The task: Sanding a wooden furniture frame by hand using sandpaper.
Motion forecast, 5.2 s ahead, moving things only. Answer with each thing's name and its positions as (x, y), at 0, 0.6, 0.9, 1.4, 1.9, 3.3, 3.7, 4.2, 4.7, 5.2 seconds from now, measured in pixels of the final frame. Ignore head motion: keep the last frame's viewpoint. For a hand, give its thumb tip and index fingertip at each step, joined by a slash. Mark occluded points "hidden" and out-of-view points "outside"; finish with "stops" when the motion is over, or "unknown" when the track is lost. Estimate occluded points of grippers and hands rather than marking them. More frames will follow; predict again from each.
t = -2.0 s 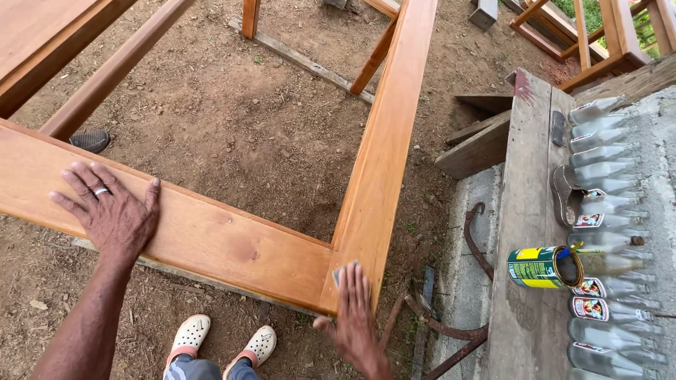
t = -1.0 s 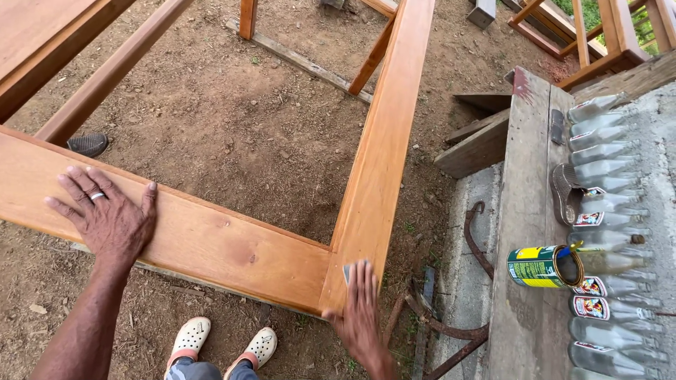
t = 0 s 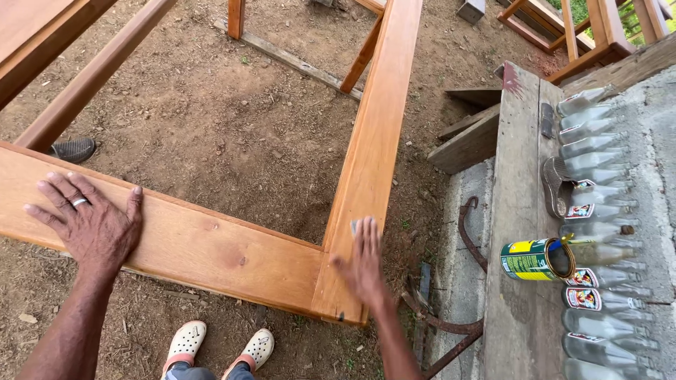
small gray-blue sandpaper piece: (360, 228) (376, 199) (377, 180) (353, 254) (372, 183) (374, 202) (373, 189) (347, 299) (375, 194) (346, 299)
right hand: (334, 260)/(366, 219) (350, 219)/(381, 189) (350, 198)/(381, 175) (329, 293)/(358, 246) (342, 197)/(376, 179) (352, 221)/(377, 187) (348, 204)/(376, 177) (316, 328)/(352, 275) (349, 202)/(379, 178) (318, 329)/(351, 275)

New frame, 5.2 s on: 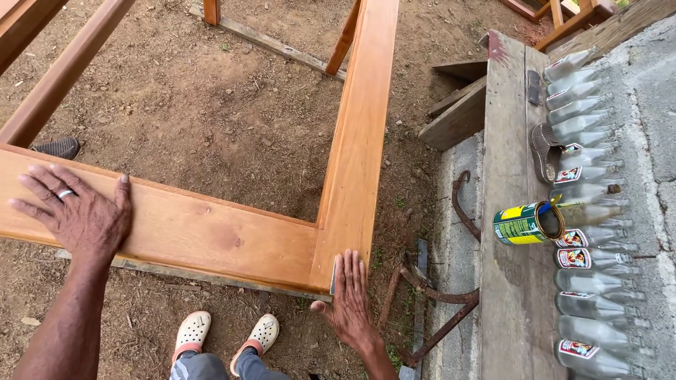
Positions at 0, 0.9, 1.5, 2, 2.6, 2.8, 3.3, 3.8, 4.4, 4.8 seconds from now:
small gray-blue sandpaper piece: (341, 275) (370, 153) (336, 233) (355, 151) (346, 231) (341, 233) (339, 253) (330, 263) (318, 276) (316, 271)
right hand: (316, 304)/(345, 253) (346, 162)/(372, 141) (312, 264)/(337, 216) (334, 159)/(359, 137) (310, 291)/(334, 241) (316, 258)/(349, 220) (316, 286)/(338, 234) (346, 165)/(369, 142) (286, 311)/(317, 255) (285, 298)/(317, 245)

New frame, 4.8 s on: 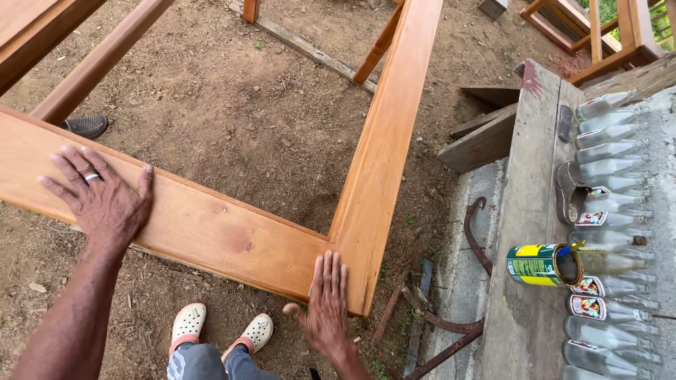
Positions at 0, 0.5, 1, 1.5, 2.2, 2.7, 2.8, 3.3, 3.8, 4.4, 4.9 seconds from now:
small gray-blue sandpaper piece: (322, 279) (339, 286) (383, 190) (355, 293) (386, 179) (346, 258) (328, 287) (331, 267) (322, 274) (364, 228) (360, 252)
left hand: (148, 169)/(80, 147) (144, 175)/(74, 154) (145, 175)/(76, 154) (141, 175)/(68, 153) (148, 176)/(78, 156) (142, 171)/(69, 151) (143, 171)/(71, 151) (141, 171)/(69, 150) (136, 168)/(64, 145) (136, 160)/(64, 137) (144, 160)/(71, 138)
right hand: (287, 303)/(325, 252) (311, 311)/(344, 259) (361, 198)/(386, 171) (328, 322)/(360, 267) (364, 191)/(389, 162) (315, 283)/(349, 234) (294, 314)/(333, 259) (298, 295)/(334, 243) (284, 302)/(326, 251) (334, 239)/(368, 211) (329, 266)/(366, 231)

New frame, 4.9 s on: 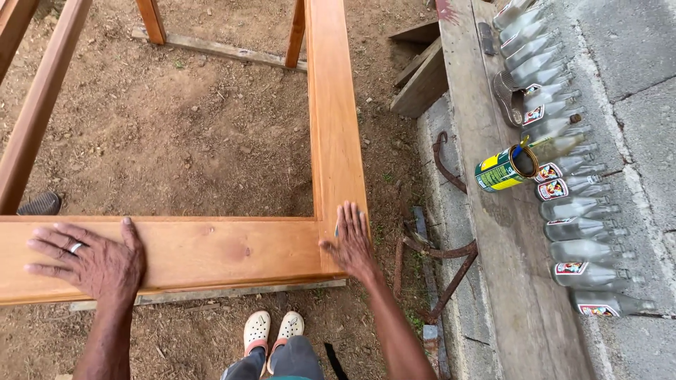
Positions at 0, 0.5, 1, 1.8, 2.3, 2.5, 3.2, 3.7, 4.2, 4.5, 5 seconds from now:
small gray-blue sandpaper piece: (344, 224) (335, 235) (339, 201) (334, 203) (331, 198) (335, 227) (325, 152) (330, 97) (327, 121) (329, 166) (324, 82)
left hand: (126, 220)/(52, 225) (124, 214)/(49, 223) (122, 226)/(50, 232) (374, 257)/(340, 237) (313, 238)/(275, 240) (313, 240)/(275, 246) (320, 242)/(275, 250) (322, 246)/(276, 257) (323, 242)/(279, 254) (325, 242)/(282, 251) (318, 234)/(277, 258)
right hand: (322, 245)/(343, 204) (310, 259)/(335, 216) (317, 218)/(337, 182) (331, 215)/(323, 189) (325, 211)/(319, 182) (333, 245)/(321, 217) (318, 166)/(314, 138) (322, 106)/(320, 84) (321, 137)/(316, 109) (333, 187)/(314, 157) (319, 91)/(314, 68)

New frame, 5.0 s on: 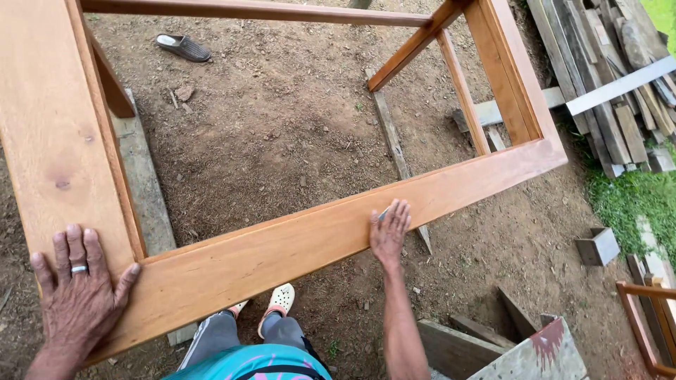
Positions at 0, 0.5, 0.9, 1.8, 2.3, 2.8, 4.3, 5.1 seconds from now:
small gray-blue sandpaper piece: (389, 214) (344, 243) (330, 259) (288, 265) (407, 214) (355, 236) (317, 253) (363, 231)
left hand: (134, 273)/(88, 231) (142, 278)/(96, 238) (135, 282)/(89, 244) (154, 285)/(108, 250) (148, 289)/(100, 253) (154, 286)/(105, 251) (148, 290)/(99, 254) (147, 281)/(99, 246)
right hand: (374, 213)/(398, 199) (321, 259)/(344, 226) (307, 291)/(321, 242) (271, 312)/(281, 249) (391, 227)/(405, 197) (332, 265)/(349, 220) (297, 292)/(309, 237) (336, 256)/(358, 217)

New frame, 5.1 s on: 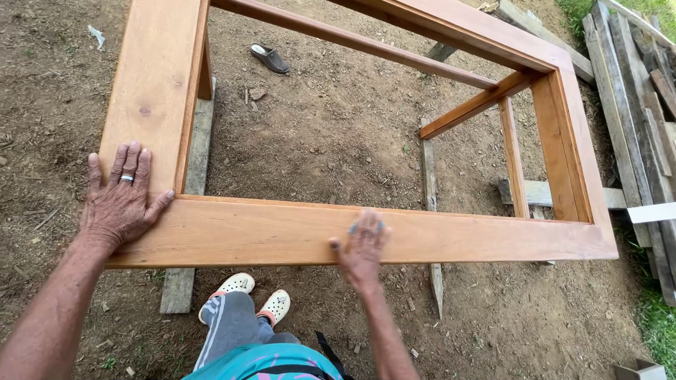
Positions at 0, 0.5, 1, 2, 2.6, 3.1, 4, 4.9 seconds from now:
small gray-blue sandpaper piece: (365, 227) (349, 230) (422, 227) (426, 238) (310, 225) (413, 236) (381, 235) (303, 225)
left hand: (167, 193)/(143, 151) (162, 190)/(140, 149) (157, 185)/(136, 144) (155, 183)/(130, 142) (162, 179)/(133, 146) (163, 181)/(134, 144) (155, 187)/(126, 143) (156, 182)/(126, 141)
right hand: (333, 242)/(365, 213) (322, 247)/(350, 214) (394, 223)/(426, 215) (398, 226)/(434, 228) (257, 230)/(317, 215) (384, 219)/(424, 232) (345, 222)/(390, 232) (249, 234)/(311, 216)

